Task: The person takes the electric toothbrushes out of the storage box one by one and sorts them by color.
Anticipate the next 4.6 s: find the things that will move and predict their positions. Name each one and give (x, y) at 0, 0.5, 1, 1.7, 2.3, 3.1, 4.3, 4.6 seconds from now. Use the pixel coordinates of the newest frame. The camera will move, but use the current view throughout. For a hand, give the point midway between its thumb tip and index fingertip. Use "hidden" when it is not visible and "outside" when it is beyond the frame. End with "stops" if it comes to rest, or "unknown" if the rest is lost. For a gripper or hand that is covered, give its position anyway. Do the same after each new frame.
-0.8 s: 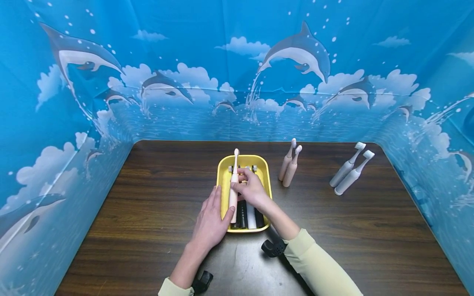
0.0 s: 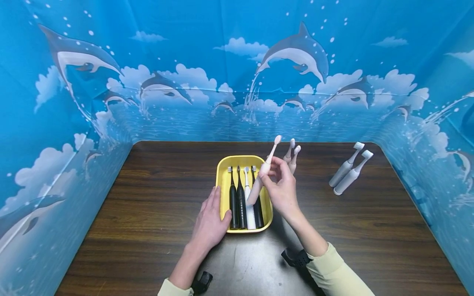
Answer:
pink electric toothbrush: (263, 173) (288, 169) (301, 171) (304, 166) (302, 165) stops
right hand: (259, 166) (285, 163) (298, 169) (301, 164) (297, 162) (295, 163) (267, 168) (249, 172)

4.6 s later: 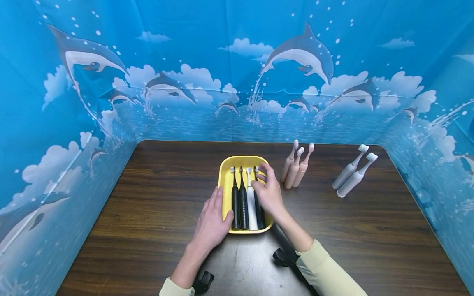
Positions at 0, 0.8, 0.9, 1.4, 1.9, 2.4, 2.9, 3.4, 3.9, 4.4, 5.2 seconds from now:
black electric toothbrush: (258, 199) (257, 199) (257, 199) (253, 198) (253, 196) (256, 197) (283, 184) (308, 192) (310, 199) (310, 201) (308, 203)
right hand: (252, 172) (246, 174) (246, 174) (242, 178) (239, 188) (246, 193) (274, 178) (299, 186) (301, 194) stops

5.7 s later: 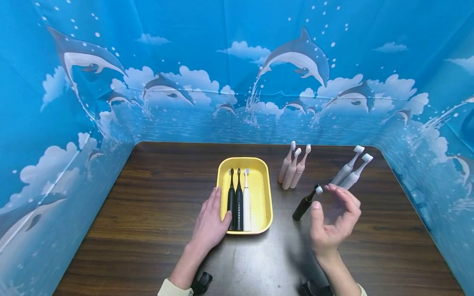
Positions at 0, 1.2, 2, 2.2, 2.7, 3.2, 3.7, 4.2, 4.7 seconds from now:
white electric toothbrush: (247, 201) (247, 201) (245, 200) (245, 199) (245, 197) (252, 197) (268, 193) (291, 202) (324, 207)
right hand: (320, 195) (243, 178) (236, 181) (233, 186) (234, 194) (241, 194) (258, 191) (281, 199) (314, 201)

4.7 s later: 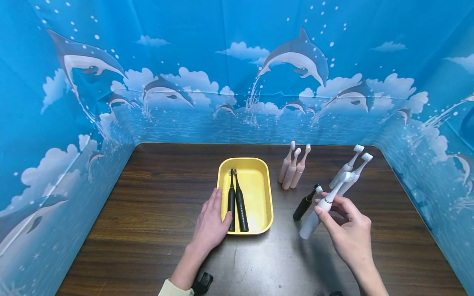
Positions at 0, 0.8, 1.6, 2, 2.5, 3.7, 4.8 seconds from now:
white electric toothbrush: (324, 206) (353, 193) (345, 186) (346, 183) stops
right hand: (314, 201) (348, 188) (338, 182) (345, 181) (347, 179) (242, 180) (228, 196)

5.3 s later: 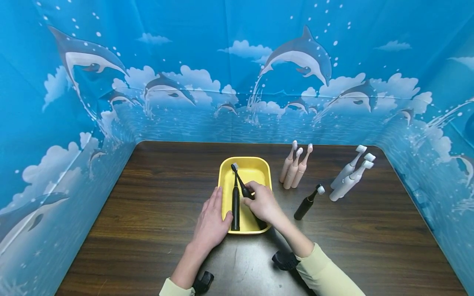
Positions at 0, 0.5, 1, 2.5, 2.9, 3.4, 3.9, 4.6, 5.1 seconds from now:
black electric toothbrush: (248, 196) (264, 188) (296, 199) (319, 210) stops
right hand: (237, 194) (255, 187) (284, 196) (311, 206) (310, 205) (308, 205) (322, 201) (268, 201) (236, 182)

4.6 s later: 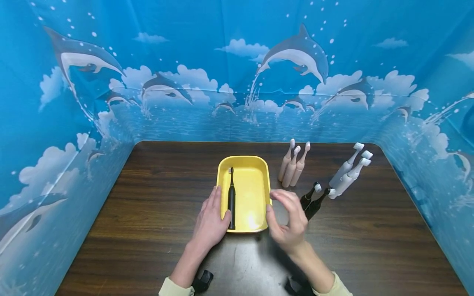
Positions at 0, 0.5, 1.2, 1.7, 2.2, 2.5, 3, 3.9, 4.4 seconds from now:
black electric toothbrush: (232, 198) (232, 198) (229, 199) (228, 196) (231, 190) (238, 186) (251, 182) (287, 198) (303, 212)
right hand: (266, 199) (234, 181) (227, 187) (222, 196) (224, 190) (232, 185) (246, 183) (281, 201) (297, 215)

